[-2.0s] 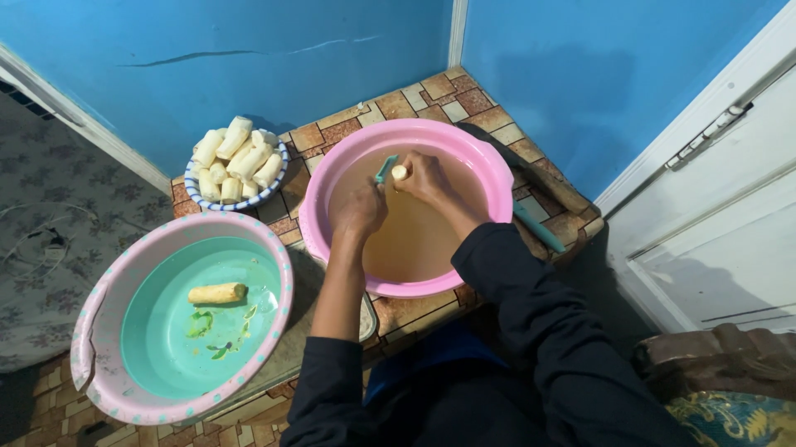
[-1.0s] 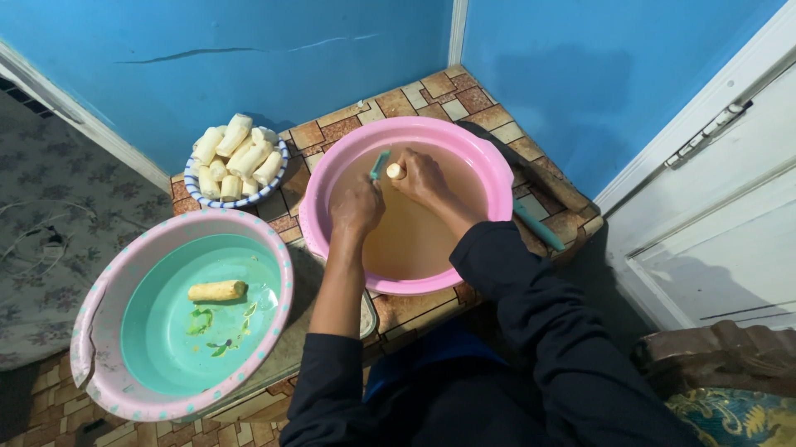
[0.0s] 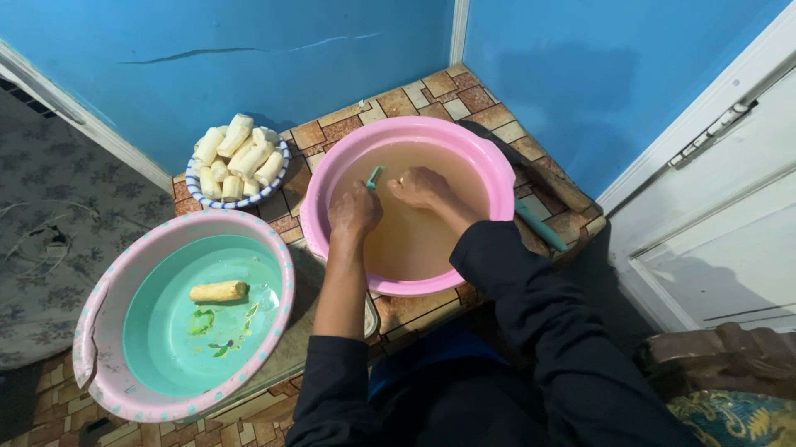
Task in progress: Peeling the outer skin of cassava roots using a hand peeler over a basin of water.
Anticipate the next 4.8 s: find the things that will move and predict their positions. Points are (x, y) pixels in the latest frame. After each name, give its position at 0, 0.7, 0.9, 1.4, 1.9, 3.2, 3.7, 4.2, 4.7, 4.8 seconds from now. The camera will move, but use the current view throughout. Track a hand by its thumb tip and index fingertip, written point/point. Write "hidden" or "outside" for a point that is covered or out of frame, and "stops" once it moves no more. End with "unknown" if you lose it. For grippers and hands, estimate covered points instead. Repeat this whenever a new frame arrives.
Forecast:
teal hand peeler: (373, 180) (372, 179) (373, 177) (372, 179) (375, 168) (375, 161) (376, 167) (373, 161) (375, 166) (367, 173)
left hand: (369, 191)/(360, 189) (369, 189)/(357, 183) (370, 190)/(357, 184) (370, 192)/(359, 189) (372, 186)/(361, 177) (372, 176)/(361, 169) (376, 181)/(364, 183) (374, 177)/(359, 167) (372, 191)/(364, 182) (366, 184)/(356, 180)
right hand: (390, 184)/(404, 192) (375, 168)/(387, 189) (387, 187)/(387, 165) (389, 182)/(388, 174) (390, 183)/(391, 163) (386, 176)/(385, 183) (390, 177)/(389, 184) (388, 170)/(389, 182) (395, 169)/(387, 177) (395, 168)/(386, 177)

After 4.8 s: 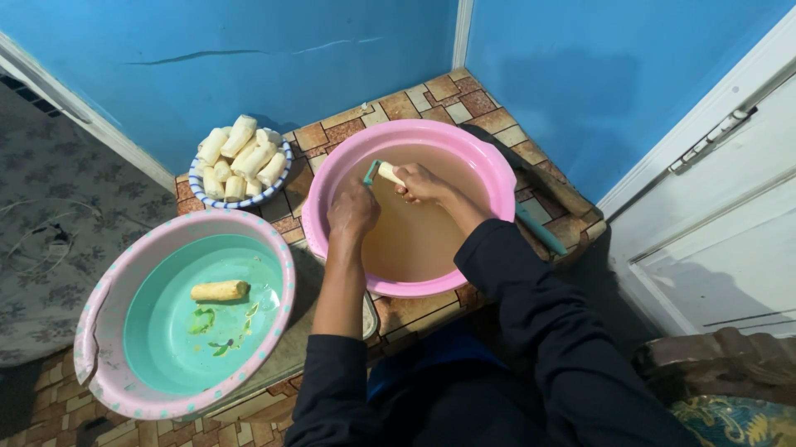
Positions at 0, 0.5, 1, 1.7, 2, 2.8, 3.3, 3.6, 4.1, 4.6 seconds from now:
teal hand peeler: (369, 175) (385, 170) (370, 172) (371, 168) (377, 166) (371, 169) (380, 167) (371, 184) (374, 159) (373, 169)

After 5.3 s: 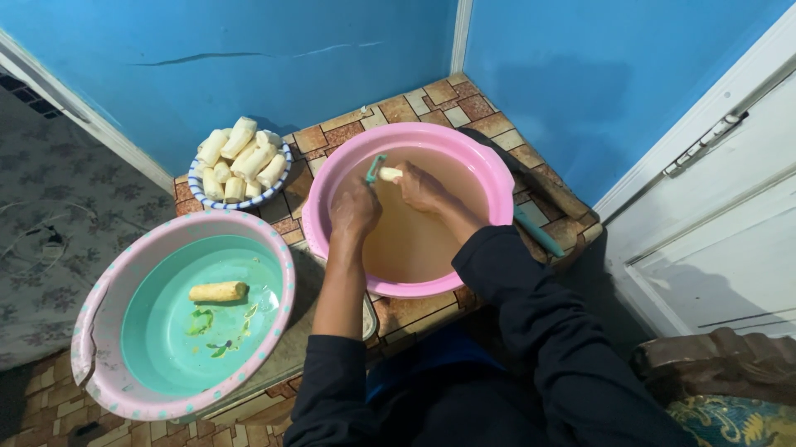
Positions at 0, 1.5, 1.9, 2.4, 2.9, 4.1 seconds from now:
teal hand peeler: (372, 171) (369, 162) (383, 168) (372, 181) (369, 164) (383, 156)
right hand: (395, 177)/(398, 174) (395, 178)/(399, 168) (394, 173)/(399, 164) (399, 183)/(399, 170) (397, 174)/(395, 161) (401, 142)/(390, 178)

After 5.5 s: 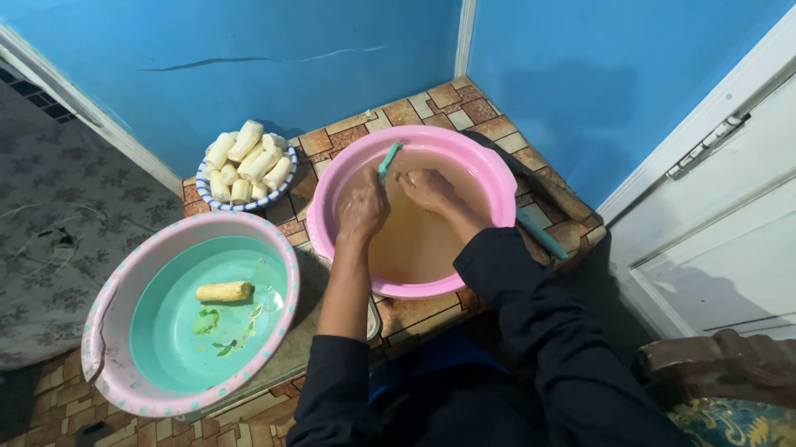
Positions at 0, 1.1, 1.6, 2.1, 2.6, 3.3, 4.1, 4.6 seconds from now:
teal hand peeler: (387, 161) (380, 174) (377, 172) (400, 178) (412, 164) (384, 178) (389, 143) (391, 145)
small pale cassava piece: (404, 178) (400, 171) (399, 169) (421, 169) (435, 161) (403, 169) (421, 162) (413, 152)
left hand: (381, 185)/(381, 183) (375, 186)/(368, 185) (374, 184)/(366, 180) (392, 189)/(387, 179) (410, 184)/(404, 165) (378, 190)/(374, 183) (385, 166)/(378, 156) (382, 168)/(389, 148)
right hand: (398, 176)/(411, 194) (401, 170)/(407, 177) (398, 169)/(404, 172) (414, 171)/(419, 169) (430, 168)/(434, 153) (392, 169)/(402, 176) (414, 146)/(412, 166) (406, 164)/(407, 149)

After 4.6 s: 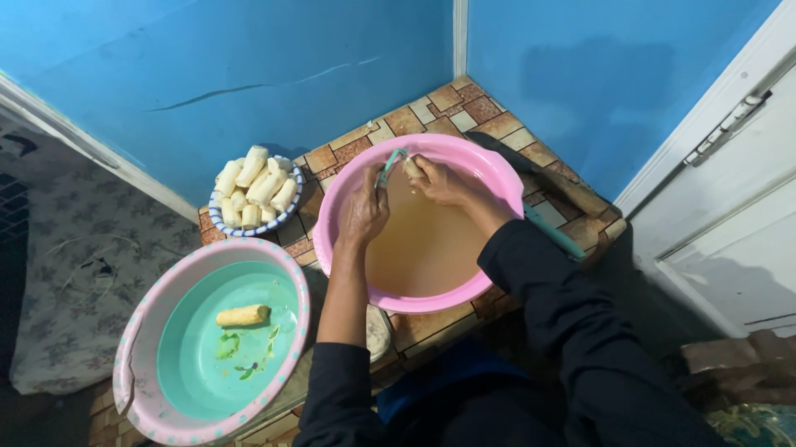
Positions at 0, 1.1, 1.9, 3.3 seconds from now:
teal hand peeler: (388, 166) (389, 189) (397, 177) (399, 176)
small pale cassava piece: (413, 169) (412, 191) (415, 181) (414, 181)
left hand: (381, 191)/(386, 170) (379, 205)/(379, 198) (391, 192)/(397, 180) (395, 183)/(402, 166)
right hand: (407, 182)/(406, 167) (408, 201)/(407, 186) (407, 156)/(415, 197) (407, 154)/(415, 192)

